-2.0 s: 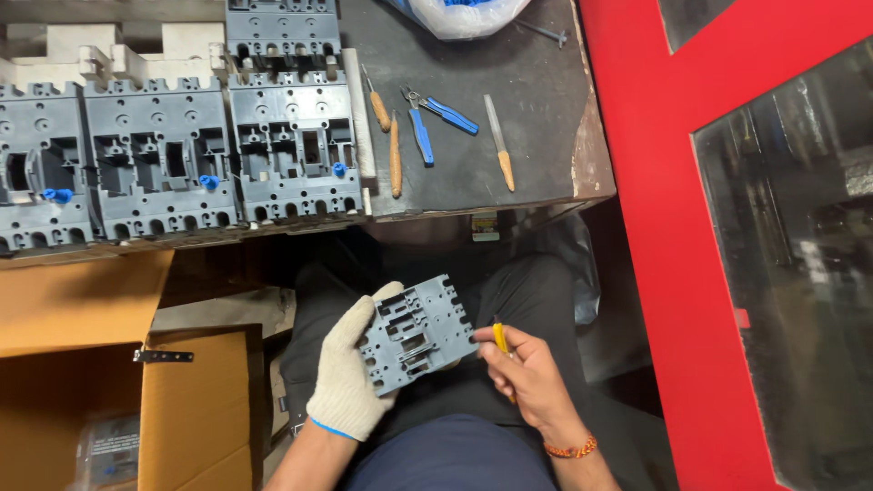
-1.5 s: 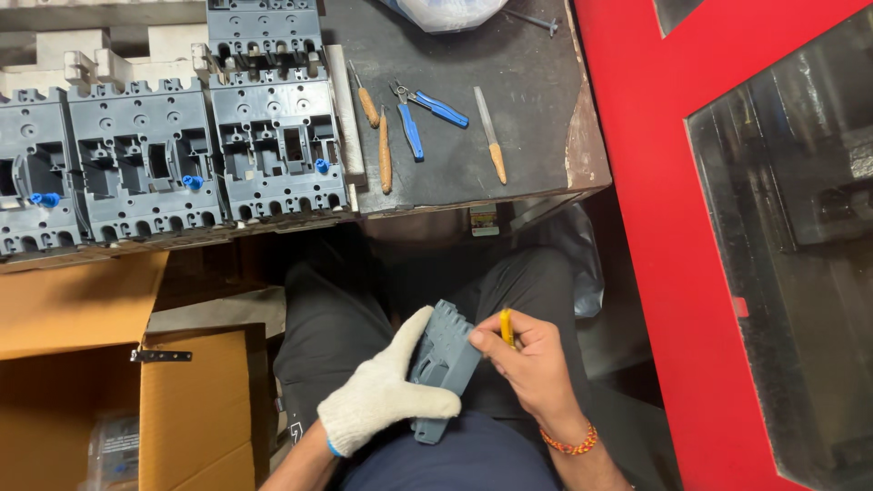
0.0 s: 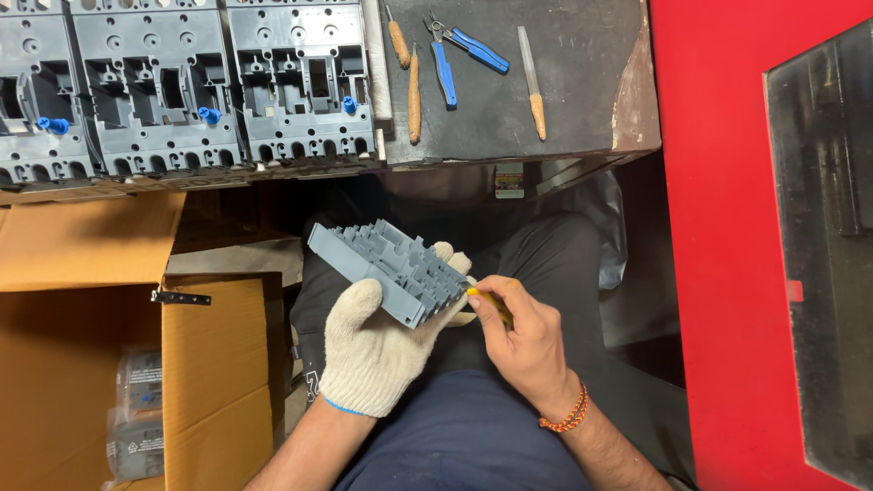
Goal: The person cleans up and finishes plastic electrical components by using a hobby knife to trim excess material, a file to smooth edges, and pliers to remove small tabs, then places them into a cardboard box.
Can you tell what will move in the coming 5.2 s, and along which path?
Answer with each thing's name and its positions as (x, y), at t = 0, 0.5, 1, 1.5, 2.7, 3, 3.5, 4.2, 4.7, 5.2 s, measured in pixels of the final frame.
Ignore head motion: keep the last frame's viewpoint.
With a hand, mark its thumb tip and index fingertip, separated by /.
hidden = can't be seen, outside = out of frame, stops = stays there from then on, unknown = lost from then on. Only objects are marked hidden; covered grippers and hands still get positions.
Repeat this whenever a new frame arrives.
gray plastic breaker housing: (390, 270) (392, 272) (390, 273) (383, 271) (428, 346) (431, 345) (435, 348) (429, 335) (406, 298) (426, 313)
yellow hobby knife: (496, 307) (499, 309) (498, 309) (484, 318) (481, 321) (461, 321) (459, 330) (501, 313) (504, 363) (461, 336)
left hand: (371, 285)/(414, 246) (374, 285)/(416, 248) (374, 287)/(417, 246) (364, 285)/(407, 241) (403, 289)/(465, 306) (408, 286)/(467, 315) (413, 288)/(469, 315) (394, 278)/(464, 307) (406, 381)/(446, 272) (458, 392)/(444, 293)
right hand: (476, 297)/(483, 286) (478, 298)/(484, 287) (477, 299)/(483, 290) (467, 313)/(473, 302) (479, 334)/(456, 318) (466, 328)/(463, 317) (469, 337)/(467, 322) (502, 316)/(499, 302) (499, 364)/(488, 342) (472, 351)/(474, 337)

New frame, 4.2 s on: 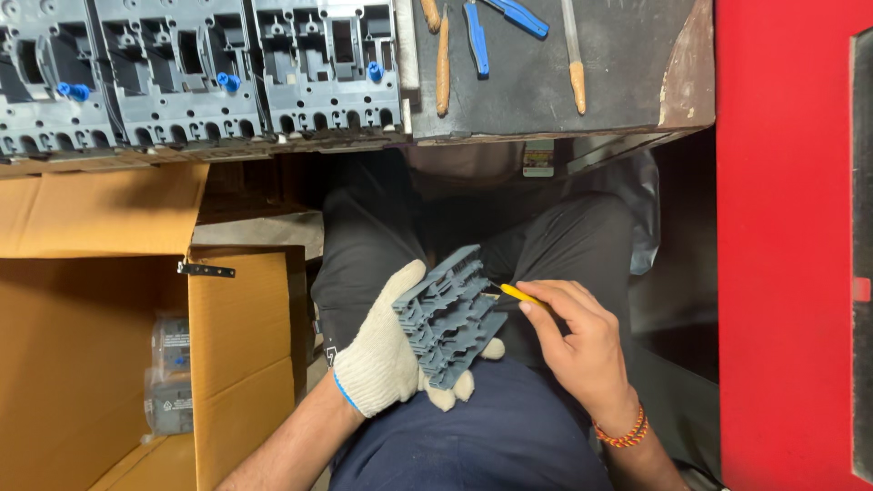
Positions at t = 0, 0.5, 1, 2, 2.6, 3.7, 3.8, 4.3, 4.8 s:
gray plastic breaker housing: (449, 318) (428, 280) (446, 296) (448, 299) (429, 281) (453, 255) (451, 253) (452, 246) (457, 242)
yellow hobby knife: (525, 297) (528, 348) (488, 319) (479, 320) (533, 339) (564, 277) (543, 284) (542, 297) (558, 273)
left hand: (414, 259)/(486, 291) (428, 367)/(469, 254) (478, 377)/(465, 276) (483, 372)/(440, 229) (454, 373)/(461, 241) (436, 258)/(439, 216) (436, 256)/(436, 213) (438, 257)/(433, 211) (432, 247)/(432, 199)
right hand: (526, 301)/(523, 286) (521, 350)/(510, 328) (494, 336)/(497, 322) (492, 337)/(491, 322) (496, 335)/(513, 293) (555, 283)/(534, 268) (540, 290)/(518, 287) (515, 280)/(508, 267) (557, 278)/(534, 265)

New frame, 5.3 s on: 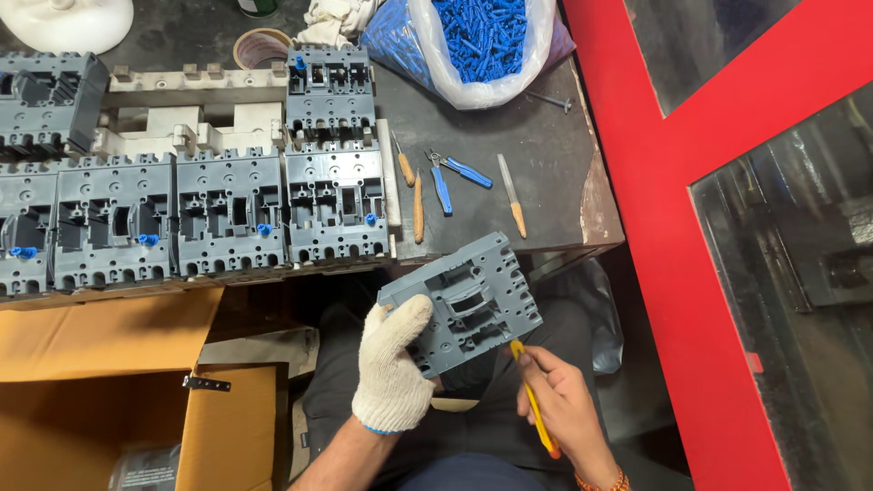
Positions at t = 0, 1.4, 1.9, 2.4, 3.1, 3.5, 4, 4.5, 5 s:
gray plastic breaker housing: (461, 304) hidden hidden (369, 331) (449, 321) (455, 320) stops
yellow hobby knife: (535, 402) hidden hidden hidden (550, 198) stops
small blue plastic pin: hidden hidden hidden hidden hidden hidden (517, 54) (502, 327) (501, 366)

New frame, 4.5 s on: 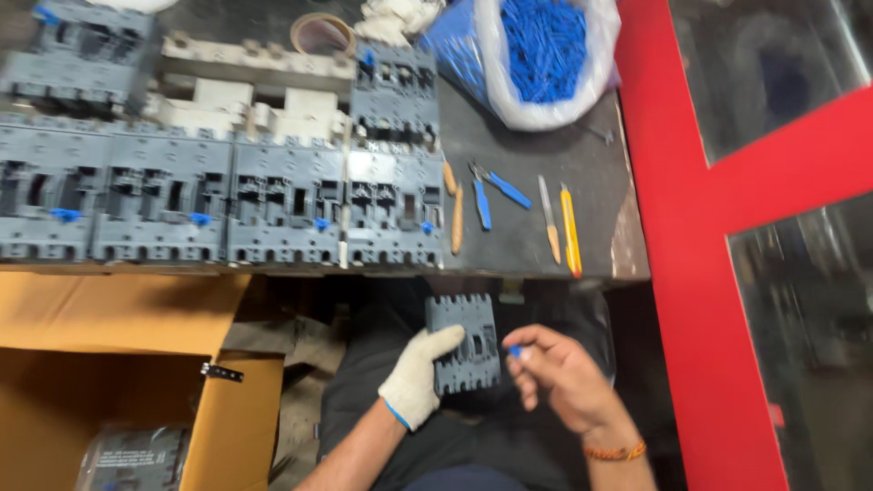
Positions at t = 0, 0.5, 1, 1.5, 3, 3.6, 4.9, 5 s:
small blue plastic pin: (516, 352) (507, 389) (505, 374) (502, 359) (495, 359) (498, 358) stops
long wooden-handled scraper tool: (457, 220) (457, 220) (457, 220) (457, 220) (466, 198) (511, 354) (527, 384) (528, 386)
left hand: (458, 332)/(469, 321) (466, 333)/(471, 323) (469, 333)/(474, 323) (466, 334)/(470, 323) (466, 333)/(470, 323) (470, 333)/(478, 323) (475, 338)/(481, 325) (480, 343)/(483, 328)
right hand: (524, 349)/(510, 344) (516, 386)/(508, 376) (517, 370)/(511, 366) (515, 363)/(512, 353) (451, 222)/(462, 220) (524, 357)/(509, 344) (527, 378)/(527, 365) (527, 378)/(526, 367)

